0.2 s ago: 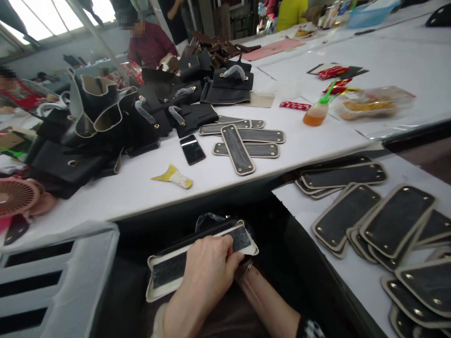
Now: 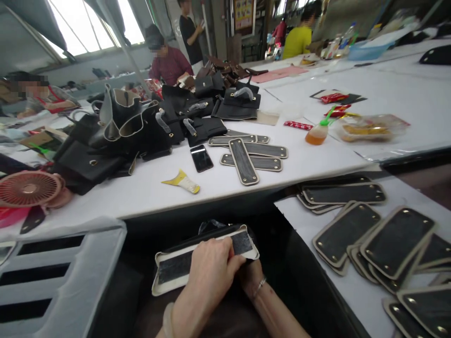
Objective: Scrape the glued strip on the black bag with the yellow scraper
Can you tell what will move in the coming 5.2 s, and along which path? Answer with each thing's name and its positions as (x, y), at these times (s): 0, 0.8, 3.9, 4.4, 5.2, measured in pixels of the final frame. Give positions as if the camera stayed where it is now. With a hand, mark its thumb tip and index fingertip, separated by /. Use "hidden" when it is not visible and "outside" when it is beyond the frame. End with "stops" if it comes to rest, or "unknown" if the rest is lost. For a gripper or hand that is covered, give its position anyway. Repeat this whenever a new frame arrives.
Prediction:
black bag with glued strip: (204, 258) (199, 264) (218, 253) (209, 238) (203, 254)
yellow scraper: (183, 182) (183, 182) (183, 182) (183, 182) (274, 183)
left hand: (236, 254)/(231, 261) (207, 268)/(210, 278) (248, 276)/(261, 241) (255, 259)/(264, 248) (262, 237)/(261, 245)
right hand: (250, 241)/(243, 249) (227, 296)/(220, 277) unknown

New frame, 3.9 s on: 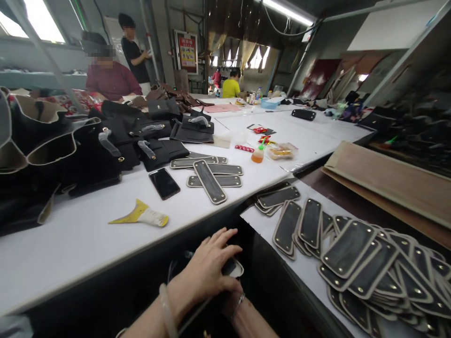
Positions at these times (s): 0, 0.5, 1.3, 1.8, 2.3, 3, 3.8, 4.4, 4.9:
black bag with glued strip: (204, 289) (187, 276) (189, 299) (201, 287) (204, 288) (207, 285) (209, 285) (209, 288) (206, 285)
yellow scraper: (143, 215) (143, 215) (242, 198) (249, 243) (256, 291) (254, 291) (251, 292) (248, 291) (246, 295)
left hand: (239, 299)/(243, 255) (242, 277)/(245, 262) (247, 250)/(243, 260) (252, 242)/(249, 274) (246, 263)/(247, 267) (236, 276)/(249, 251) (236, 274)/(247, 243) (232, 274)/(249, 241) (232, 266)/(250, 236)

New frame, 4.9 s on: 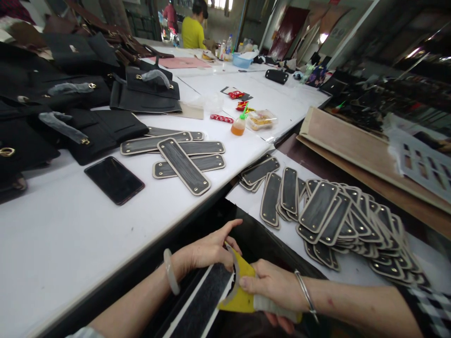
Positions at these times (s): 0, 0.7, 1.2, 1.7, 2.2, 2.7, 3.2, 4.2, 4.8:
black bag with glued strip: (203, 302) (176, 328) (186, 326) (187, 325) (198, 315) (201, 316) (195, 326) outside outside
yellow scraper: (248, 293) (223, 309) (249, 266) (242, 253) (235, 241) (228, 242) (230, 249) outside outside
left hand: (231, 272)/(242, 223) (244, 263)/(227, 224) (224, 260)/(229, 249) (221, 262)/(227, 253) (215, 264)/(192, 225) (215, 263)/(222, 238) (218, 263)/(220, 263) outside outside
right hand: (239, 281)/(248, 302) (217, 283)/(220, 337) (244, 264)/(228, 258) unknown

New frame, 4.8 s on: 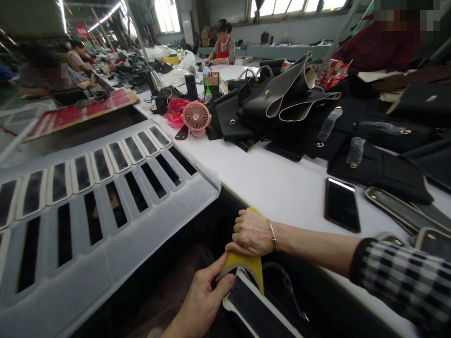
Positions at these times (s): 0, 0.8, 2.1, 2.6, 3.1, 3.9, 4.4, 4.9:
black bag with glued strip: (262, 312) outside outside outside outside outside outside outside
yellow scraper: (248, 255) (256, 283) outside (224, 327) (225, 321) (229, 329) outside outside
left hand: (234, 275)/(234, 252) (233, 280)/(242, 263) unknown
right hand: (226, 248)/(242, 243) (234, 258)/(252, 268) (221, 337)/outside (227, 308)/(203, 298) (228, 304)/(205, 297) (231, 306)/(203, 304) unknown

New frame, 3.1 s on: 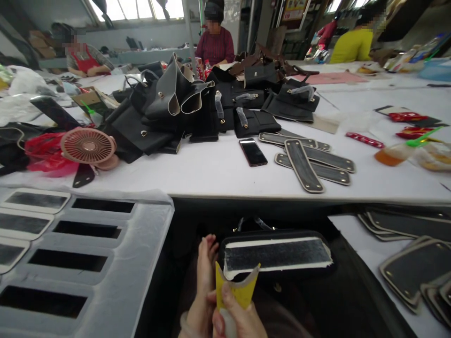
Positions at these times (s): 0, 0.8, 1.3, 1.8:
black bag with glued strip: (276, 261) (283, 261) (285, 254) (273, 265)
yellow scraper: (235, 295) (241, 296) (261, 268) (282, 240)
left hand: (210, 240)/(234, 245) (225, 223)/(247, 235) (236, 221)/(247, 235) (200, 244)/(214, 230)

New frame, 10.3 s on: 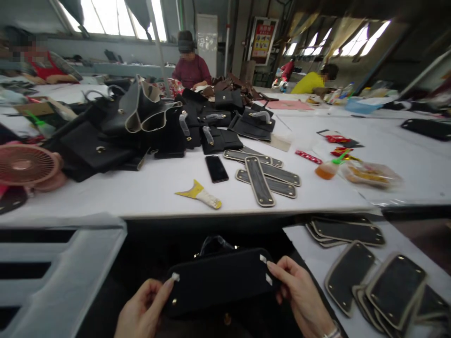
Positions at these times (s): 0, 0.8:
left hand: (174, 280)/(163, 304) (171, 281)/(166, 272)
right hand: (270, 261)/(280, 280) (269, 262)/(272, 254)

